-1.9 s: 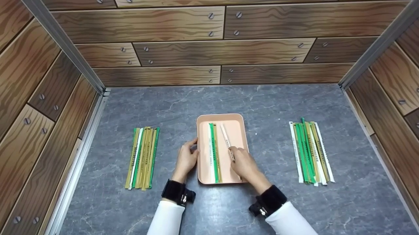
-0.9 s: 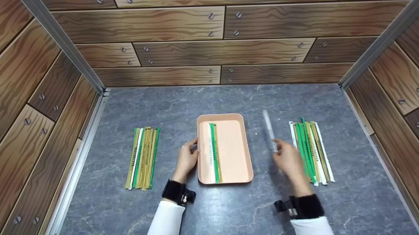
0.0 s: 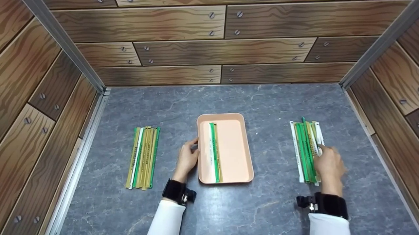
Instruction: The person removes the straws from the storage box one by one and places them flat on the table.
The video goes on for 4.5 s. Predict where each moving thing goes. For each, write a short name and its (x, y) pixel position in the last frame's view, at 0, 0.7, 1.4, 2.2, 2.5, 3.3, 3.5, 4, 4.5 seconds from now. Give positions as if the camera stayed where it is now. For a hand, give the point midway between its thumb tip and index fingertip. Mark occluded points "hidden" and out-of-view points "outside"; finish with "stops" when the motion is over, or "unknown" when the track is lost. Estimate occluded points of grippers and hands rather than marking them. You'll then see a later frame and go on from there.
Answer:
yellow-brown wrapped straw: (219, 153) (219, 153) (224, 152) (228, 151) (229, 151) (242, 142) (254, 141) (292, 145) (307, 150)
right hand: (320, 151) (242, 154) (227, 163) (232, 161) (234, 160) (248, 150) (259, 147) (294, 149) (310, 154)

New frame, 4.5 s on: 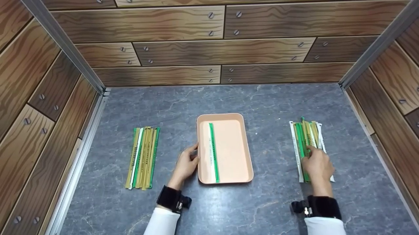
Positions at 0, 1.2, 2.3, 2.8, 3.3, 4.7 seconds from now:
green wrapped straw: (215, 153) (215, 153) (225, 151) (225, 150) (227, 151) (308, 140)
right hand: (309, 154) (236, 157) (230, 161) (233, 159) (235, 161) (312, 150)

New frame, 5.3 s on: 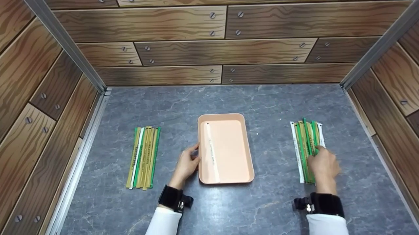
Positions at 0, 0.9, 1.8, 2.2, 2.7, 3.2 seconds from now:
white wrapped straw: (212, 152) (212, 152) (220, 151) (224, 147) (263, 133) (302, 141)
right hand: (316, 152) (229, 158) (228, 162) (233, 157) (271, 144) (308, 148)

